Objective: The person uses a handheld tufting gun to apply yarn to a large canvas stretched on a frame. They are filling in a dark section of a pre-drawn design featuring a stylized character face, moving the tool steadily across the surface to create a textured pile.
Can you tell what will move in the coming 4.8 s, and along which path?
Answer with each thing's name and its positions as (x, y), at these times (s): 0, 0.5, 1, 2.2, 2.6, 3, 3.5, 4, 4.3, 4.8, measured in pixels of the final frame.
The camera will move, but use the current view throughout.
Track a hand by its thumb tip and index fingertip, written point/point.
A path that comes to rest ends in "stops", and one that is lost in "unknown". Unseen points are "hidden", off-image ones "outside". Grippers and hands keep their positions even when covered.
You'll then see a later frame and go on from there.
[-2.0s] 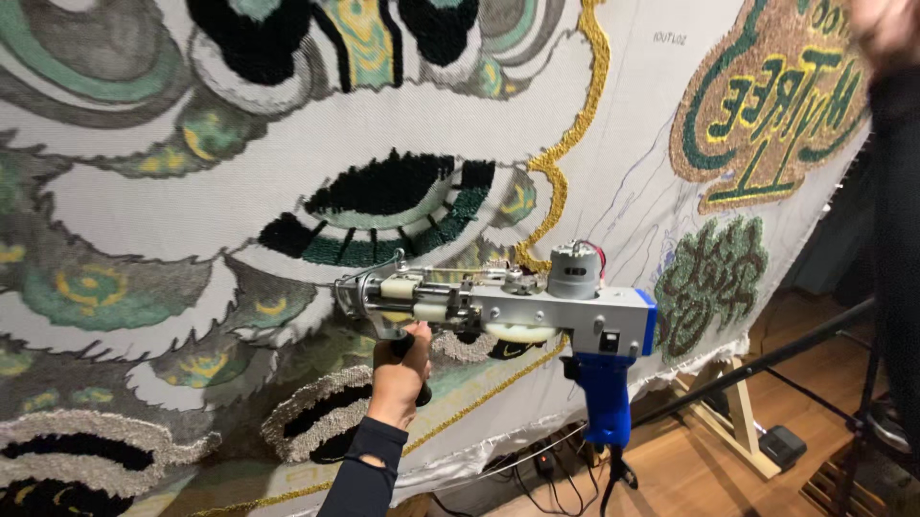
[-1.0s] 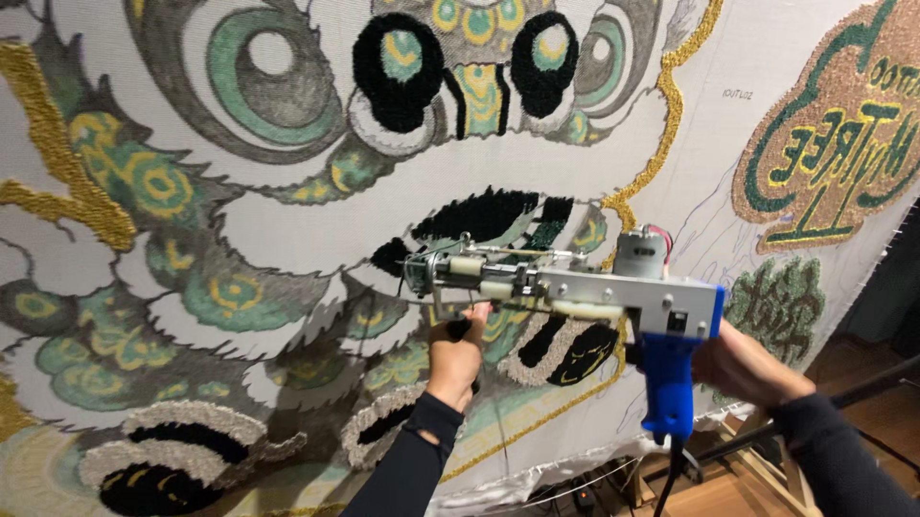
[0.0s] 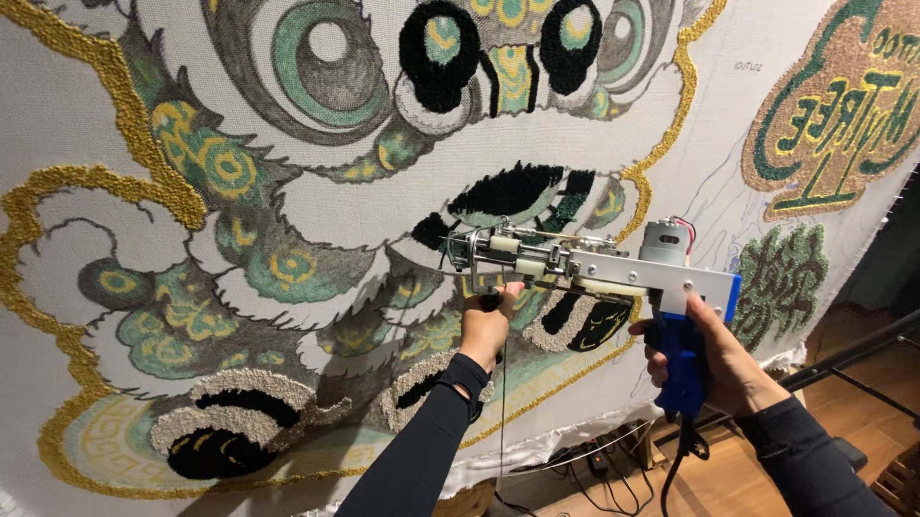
silver tufting gun with blue handle: (632, 277) (631, 284) (633, 282) (628, 271) (623, 270) (623, 272) (620, 273) (621, 271) (619, 268) (582, 255)
left hand: (516, 286)/(523, 289) (519, 287)/(516, 290) (518, 299)/(521, 297) (510, 289)/(512, 275) (514, 284)/(508, 277) (514, 285)/(509, 280) (507, 283)/(505, 282) (509, 282)/(505, 284) (508, 279)/(503, 280) (491, 265)/(489, 271)
right hand: (691, 292)/(637, 327) (666, 321)/(649, 346) (665, 324)/(649, 347) (658, 307)/(630, 331) (653, 309)/(628, 334) (655, 310)/(626, 335) (649, 311)/(625, 336) (649, 309)/(633, 337) (643, 306)/(619, 332) (600, 298)/(584, 314)

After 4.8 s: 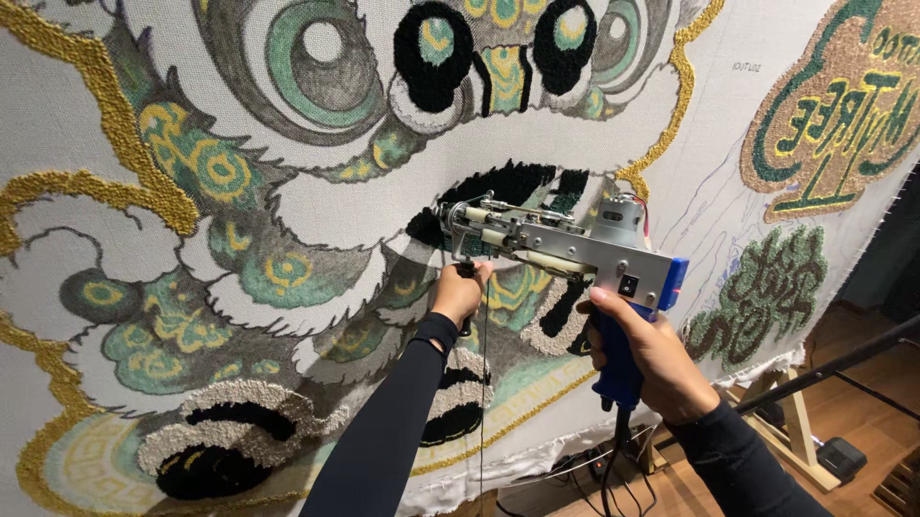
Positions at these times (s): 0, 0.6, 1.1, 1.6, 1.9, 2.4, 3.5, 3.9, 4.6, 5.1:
silver tufting gun with blue handle: (581, 254) (559, 259) (561, 257) (559, 261) (565, 257) (564, 255) (574, 250) (620, 248) (645, 261) (627, 265)
left hand: (490, 265)/(487, 271) (489, 267)/(487, 273) (489, 276)/(480, 291) (483, 258)/(483, 274) (485, 253)/(486, 260) (490, 252)/(488, 262) (492, 254)/(493, 257) (512, 262)/(521, 264) (530, 276)/(530, 278) (520, 283)/(525, 292)
right hand: (599, 297)/(583, 313) (565, 301)/(562, 310) (565, 302)/(559, 316) (560, 304)/(562, 317) (566, 298)/(561, 319) (567, 296)/(564, 310) (580, 289)/(566, 312) (651, 290)/(633, 318) (679, 306)/(648, 328) (660, 306)/(642, 335)

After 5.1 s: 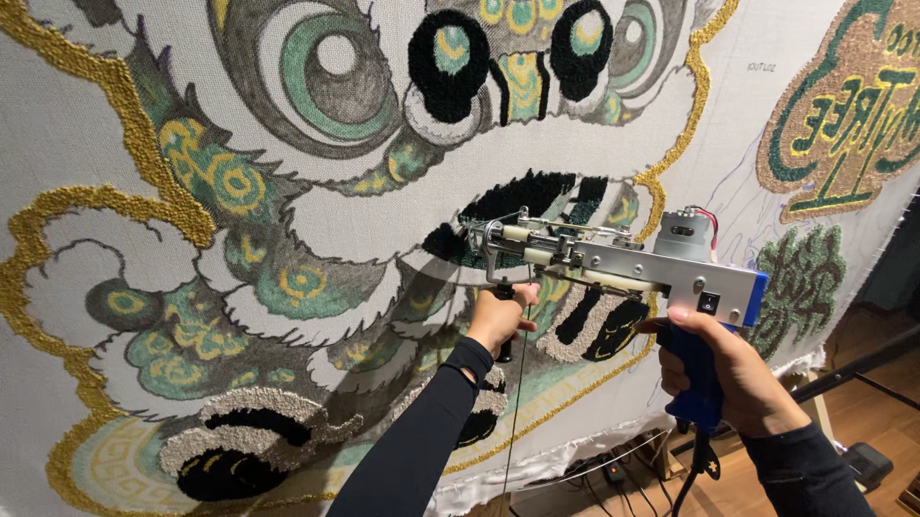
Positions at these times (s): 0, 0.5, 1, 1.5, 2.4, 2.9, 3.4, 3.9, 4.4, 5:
silver tufting gun with blue handle: (643, 269) (611, 260) (582, 260) (579, 255) (584, 251) (620, 256) (669, 272) (643, 278) (624, 270) (580, 266)
left hand: (533, 288)/(538, 297) (519, 273)/(518, 277) (504, 270)/(503, 282) (501, 264)/(500, 267) (502, 257)/(500, 259) (516, 272)/(520, 276) (543, 292)/(542, 302) (534, 292)/(533, 298) (524, 284)/(522, 286) (499, 265)/(494, 282)
right hand: (678, 310)/(660, 340) (637, 302)/(618, 325) (592, 299)/(575, 321) (587, 294)/(583, 322) (589, 291)/(580, 316) (647, 296)/(615, 318) (702, 322)/(658, 336) (675, 323)/(642, 339) (650, 312)/(623, 332) (589, 306)/(587, 328)

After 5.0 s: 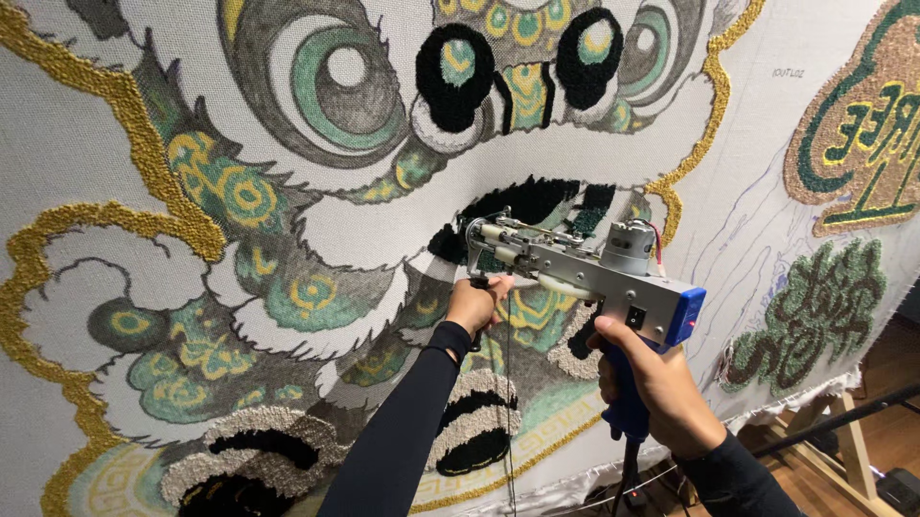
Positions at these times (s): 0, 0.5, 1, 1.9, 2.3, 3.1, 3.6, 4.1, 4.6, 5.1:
silver tufting gun with blue handle: (592, 280) (591, 272) (598, 263) (686, 273) (668, 285) (650, 283) (661, 283) (671, 290) (666, 290) (656, 290)
left hand: (509, 278)/(504, 294) (509, 272)/(507, 283) (510, 267)/(506, 282) (553, 290)/(555, 296) (551, 297)/(550, 304) (541, 303)/(539, 315) (545, 314)/(539, 320) (464, 253)/(462, 230) (467, 248)/(459, 242) (463, 245)/(459, 242)
right hand: (603, 322)/(600, 345) (600, 316)/(594, 345) (603, 308)/(590, 332) (725, 319)/(701, 347) (705, 331)/(658, 342) (683, 326)/(641, 343) (700, 327)/(669, 349) (714, 336)/(697, 368) (705, 334)/(680, 360) (693, 333)/(646, 344)

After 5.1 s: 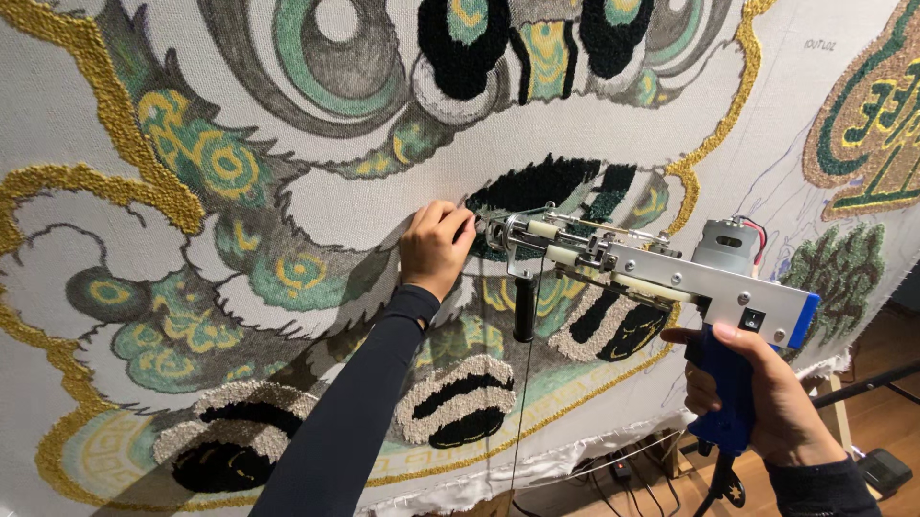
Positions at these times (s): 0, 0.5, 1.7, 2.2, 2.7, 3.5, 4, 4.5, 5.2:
silver tufting gun with blue handle: (681, 279) (676, 278) (660, 272) (658, 273) (644, 264) (617, 256) (610, 253) (611, 248) (667, 264)
left hand: (470, 222)/(466, 218) (466, 221)/(462, 218) (465, 209)/(460, 208) (463, 207)/(458, 209) (462, 210)/(460, 208) (494, 280)/(488, 287) (487, 269)/(476, 277) (489, 265)/(480, 274) (543, 281)/(548, 275)
right hand: (721, 329)/(666, 337) (716, 327)/(661, 335) (697, 318)/(645, 331) (696, 321)/(644, 337) (677, 312)/(635, 328) (631, 308)/(605, 331) (615, 301)/(597, 329) (618, 297)/(597, 325) (702, 315)/(651, 328)

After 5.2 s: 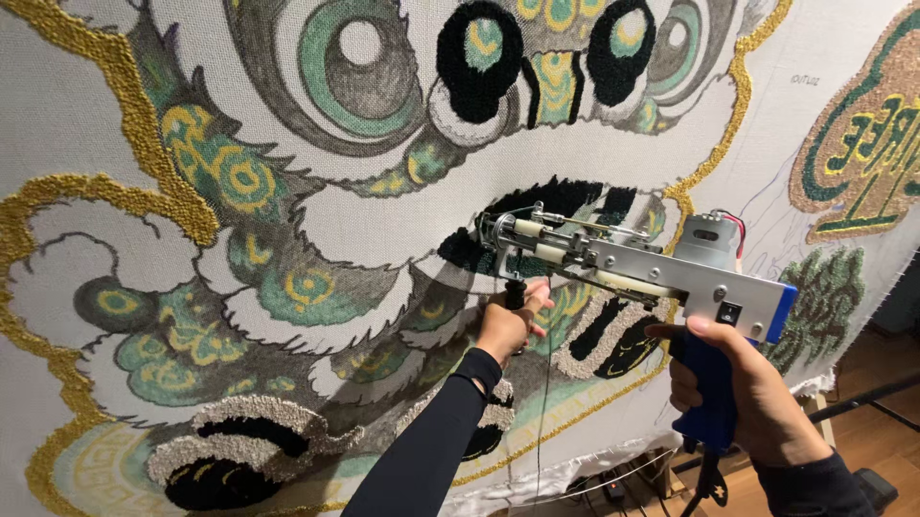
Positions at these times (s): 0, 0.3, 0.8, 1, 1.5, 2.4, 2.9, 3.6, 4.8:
silver tufting gun with blue handle: (661, 274) (683, 280) (703, 282) (681, 287) (672, 287) (605, 277) (597, 272) (602, 261) (684, 270)
left hand: (544, 292)/(547, 286) (562, 299)/(559, 296) (570, 302)/(567, 302) (557, 306)/(556, 305) (554, 309)/(549, 307) (522, 287)/(517, 287) (511, 274)/(510, 271) (513, 268)/(512, 263) (568, 294)/(566, 292)
right hand: (696, 321)/(648, 334) (725, 329)/(671, 341) (751, 340)/(696, 349) (729, 340)/(678, 353) (719, 337)/(665, 352) (627, 332)/(617, 337) (612, 318)/(608, 341) (614, 309)/(605, 335) (731, 320)/(713, 352)

